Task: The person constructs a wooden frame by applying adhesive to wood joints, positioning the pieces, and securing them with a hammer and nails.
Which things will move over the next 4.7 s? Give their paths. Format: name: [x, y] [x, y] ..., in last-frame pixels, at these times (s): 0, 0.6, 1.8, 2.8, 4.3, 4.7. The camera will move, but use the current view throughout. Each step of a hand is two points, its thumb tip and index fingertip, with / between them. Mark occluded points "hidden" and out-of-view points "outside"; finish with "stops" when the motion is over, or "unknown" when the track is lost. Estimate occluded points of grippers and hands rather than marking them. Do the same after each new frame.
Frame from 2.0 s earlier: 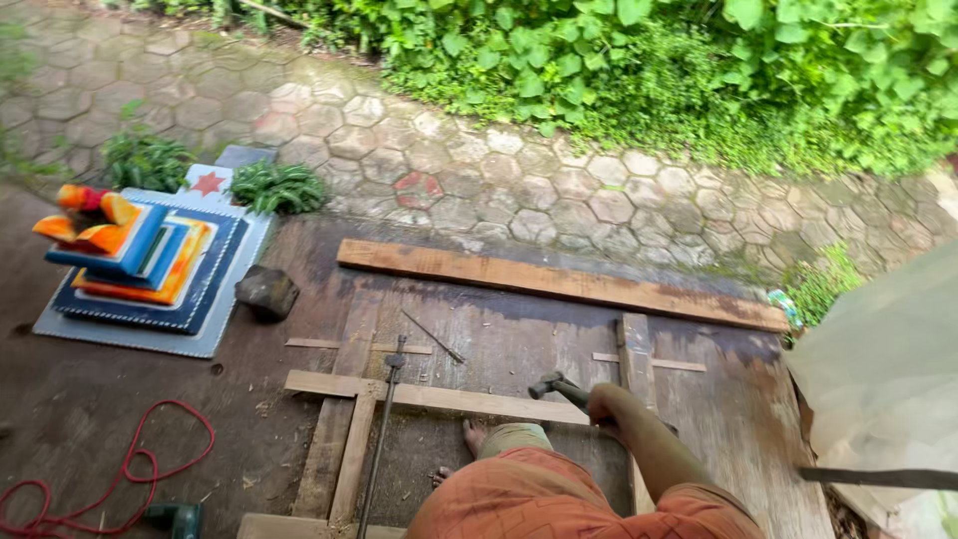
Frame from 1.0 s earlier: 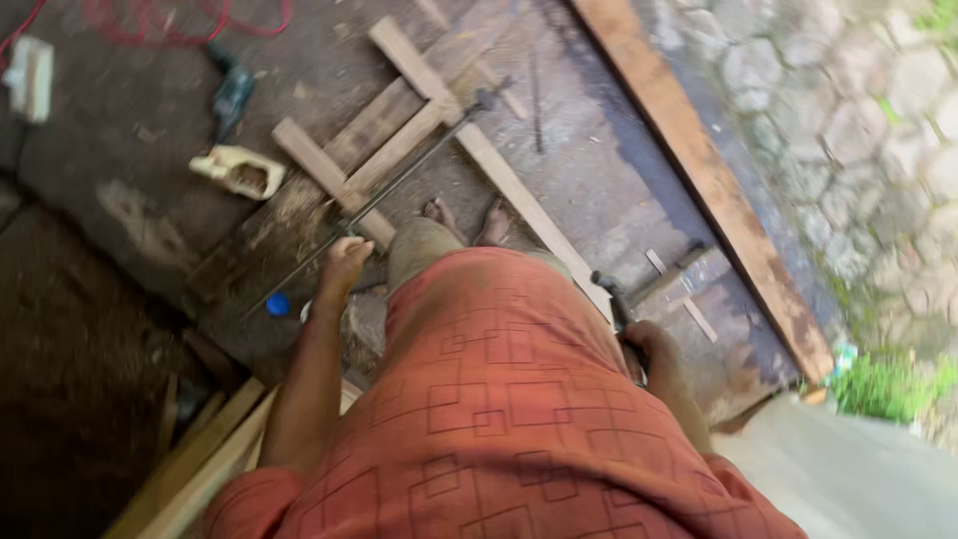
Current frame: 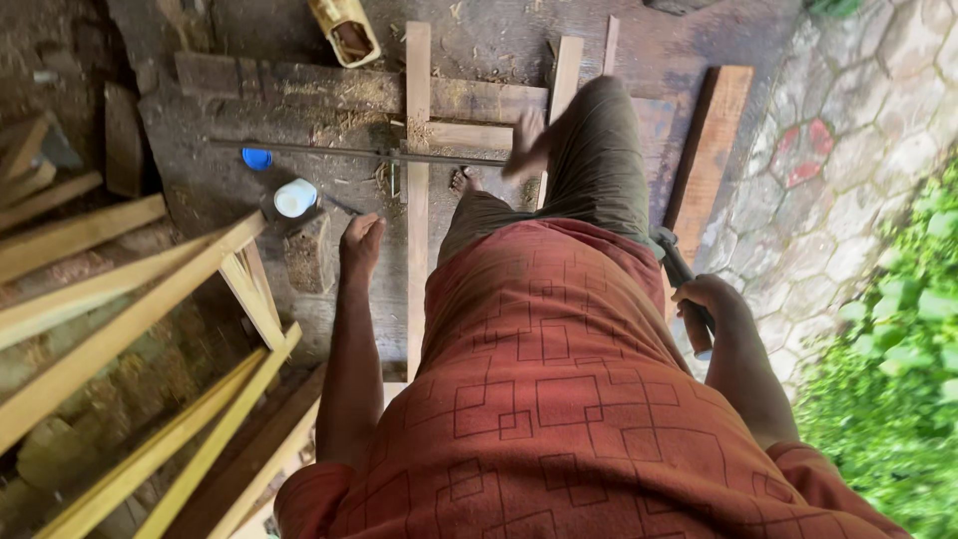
dark-handled hammer: [681, 277] outside outside [458, 18] [380, 56] [380, 56]
wooden-handled chisel with teal blade: [695, 322] outside outside outside [395, 55] [395, 55]
left hand: [381, 221]/[375, 216] [431, 199]/[429, 215] [567, 67]/[567, 87] unknown
right hand: [673, 296]/[679, 300] outside outside [476, 12]/[468, 9] [425, 115]/[404, 120] [342, 14]/outside

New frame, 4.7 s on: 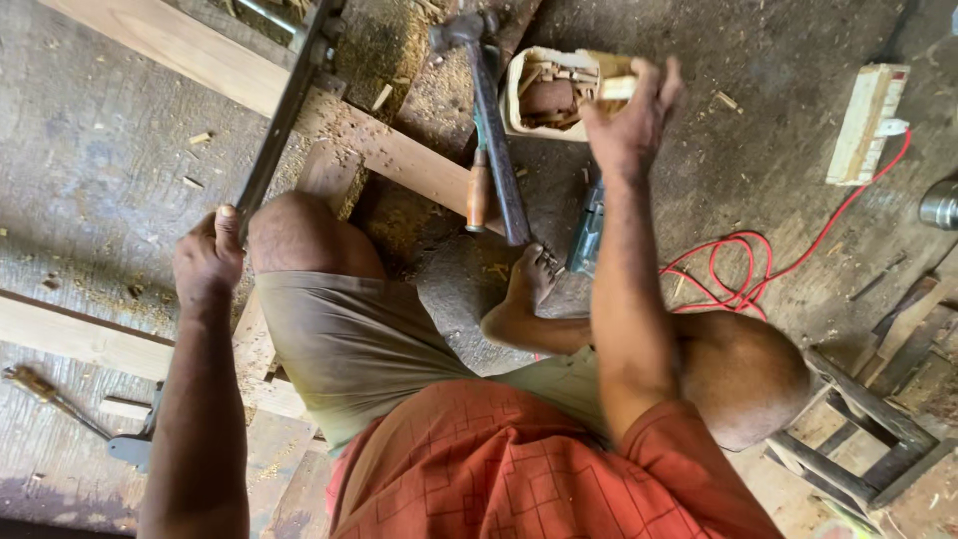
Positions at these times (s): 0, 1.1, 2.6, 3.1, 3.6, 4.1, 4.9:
cut-open cream plastic jug: [576, 94] [583, 68] [583, 71] [585, 79] [581, 95] [581, 99] [599, 63]
left hand: [227, 203]/[232, 222] [229, 205]/[229, 231] [417, 112]/[414, 108] [427, 113]/[418, 112] [423, 108]/[413, 105] stops
right hand: [583, 98]/[643, 55] [544, 105]/[575, 82] [555, 111]/[558, 94] [554, 112]/[555, 113] [551, 122]/[548, 125] [558, 138]/[563, 111] [553, 116]/[566, 85]

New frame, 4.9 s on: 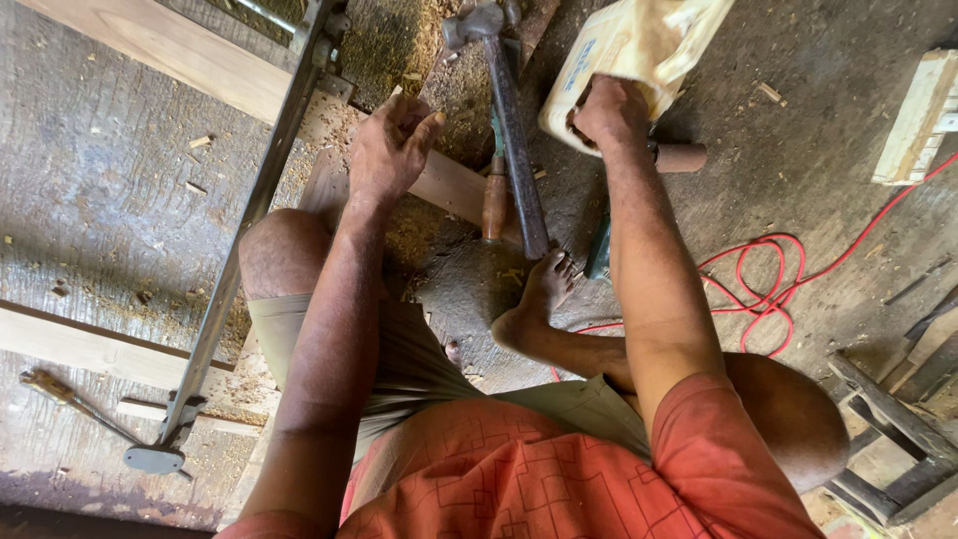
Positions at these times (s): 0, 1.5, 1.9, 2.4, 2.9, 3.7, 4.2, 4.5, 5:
dark-handled hammer: [512, 127] [512, 127] [512, 127] [512, 127] [512, 127] [518, 95] [415, 100] stops
wooden-handled chisel with teal blade: [497, 162] [497, 162] [497, 162] [497, 162] [497, 162] [497, 162] [500, 148] [525, 168] [517, 265]
cut-open cream plastic jug: [632, 60] [603, 103] stops
small wooden peg: [437, 118] hidden hidden hidden hidden [422, 146] [423, 127] [432, 181] [449, 194]
bunch of wooden pegs: hidden [485, 190] [407, 223] [415, 212] stops
left hand: [438, 119]/[425, 111] [419, 107]/[405, 90] [415, 108]/[397, 101] [411, 103]/[400, 105] [445, 140]/[441, 134] [420, 151]/[438, 158] [434, 144]/[442, 119] [432, 198]/[447, 192] [452, 205]/[463, 211]
right hand: [577, 117]/[593, 82] [488, 197]/[489, 186] [412, 206]/[400, 200] [439, 246]/[444, 224] [424, 254]/[443, 233] [514, 169]/[533, 162] [482, 191]/[512, 171] [518, 198]/[529, 203] [534, 318]/[541, 269]

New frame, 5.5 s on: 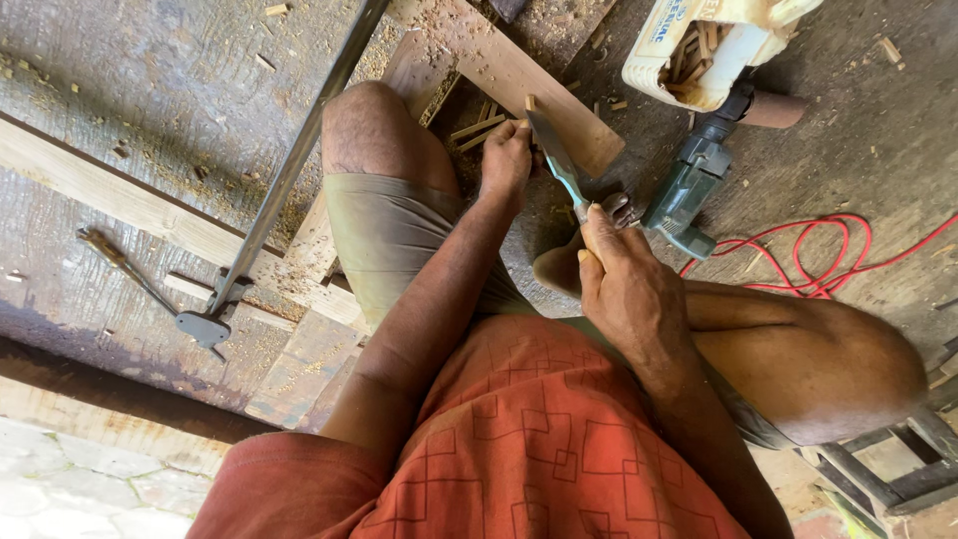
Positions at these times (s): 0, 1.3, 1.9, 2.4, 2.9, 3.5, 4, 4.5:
wooden-handled chisel with teal blade: [578, 201] [569, 156] [558, 168] [539, 169] [551, 165] [583, 188] [565, 195] [554, 172]
right hand: [584, 257]/[595, 206] [575, 214]/[588, 152] [559, 228]/[567, 177] [532, 227]/[546, 179] [537, 237]/[556, 180] [583, 249]/[601, 195] [567, 253]/[576, 202] [557, 230]/[566, 179]

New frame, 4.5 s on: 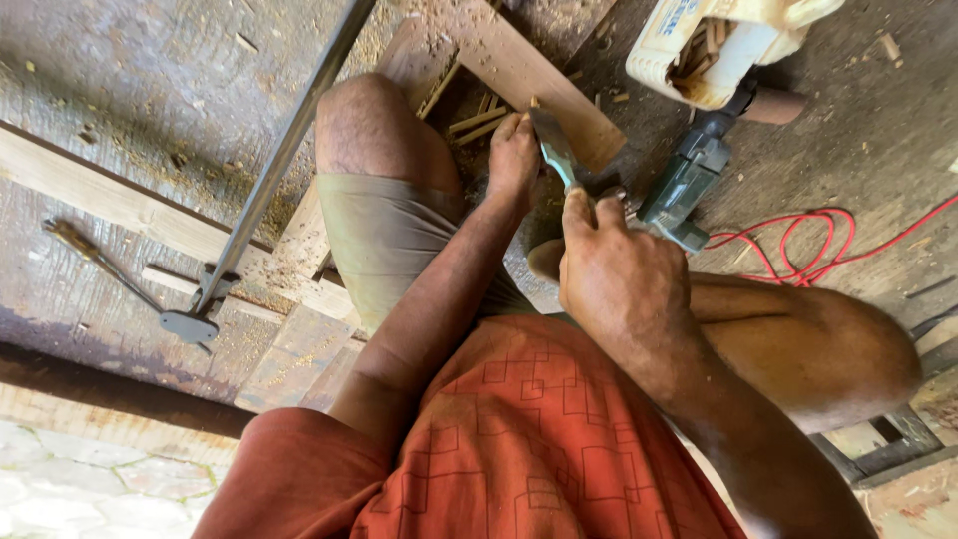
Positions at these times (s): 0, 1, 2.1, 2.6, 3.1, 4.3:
wooden-handled chisel with teal blade: [570, 181] [740, 166] [769, 200] [671, 211] [603, 215] [606, 208]
small wooden peg: [534, 106] [560, 49] [566, 9] stops
left hand: [527, 118]/[544, 127] [551, 83]/[547, 78] [471, 110]/[462, 107] [535, 127]/[546, 125] [533, 116]/[546, 125] [527, 120]/[535, 130]
right hand: [573, 243]/[582, 190] [742, 231]/[778, 182] [756, 265]/[803, 219] [679, 259]/[707, 210] [606, 272]/[620, 225] [615, 256]/[633, 214]

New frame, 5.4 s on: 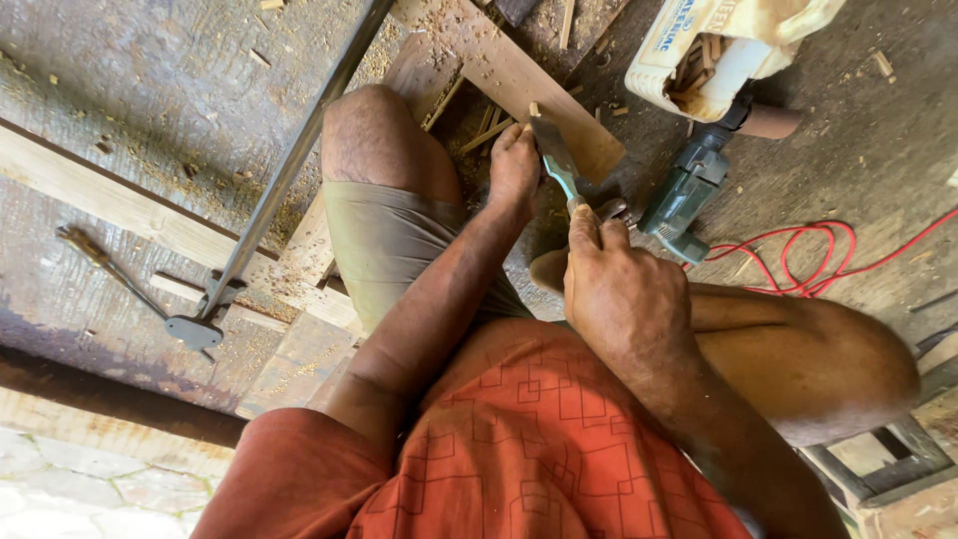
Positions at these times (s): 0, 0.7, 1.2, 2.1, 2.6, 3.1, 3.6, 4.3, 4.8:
wooden-handled chisel with teal blade: [573, 196] [596, 179] [568, 185] [580, 206] [564, 175] [558, 186] [546, 182] [588, 181] [576, 207]
right hand: [575, 253]/[586, 209] [597, 239]/[613, 199] [570, 239]/[580, 192] [577, 266]/[592, 212] [559, 238]/[576, 183] [558, 255]/[575, 193] [543, 239]/[553, 194] [593, 238]/[609, 188] [578, 265]/[588, 214]

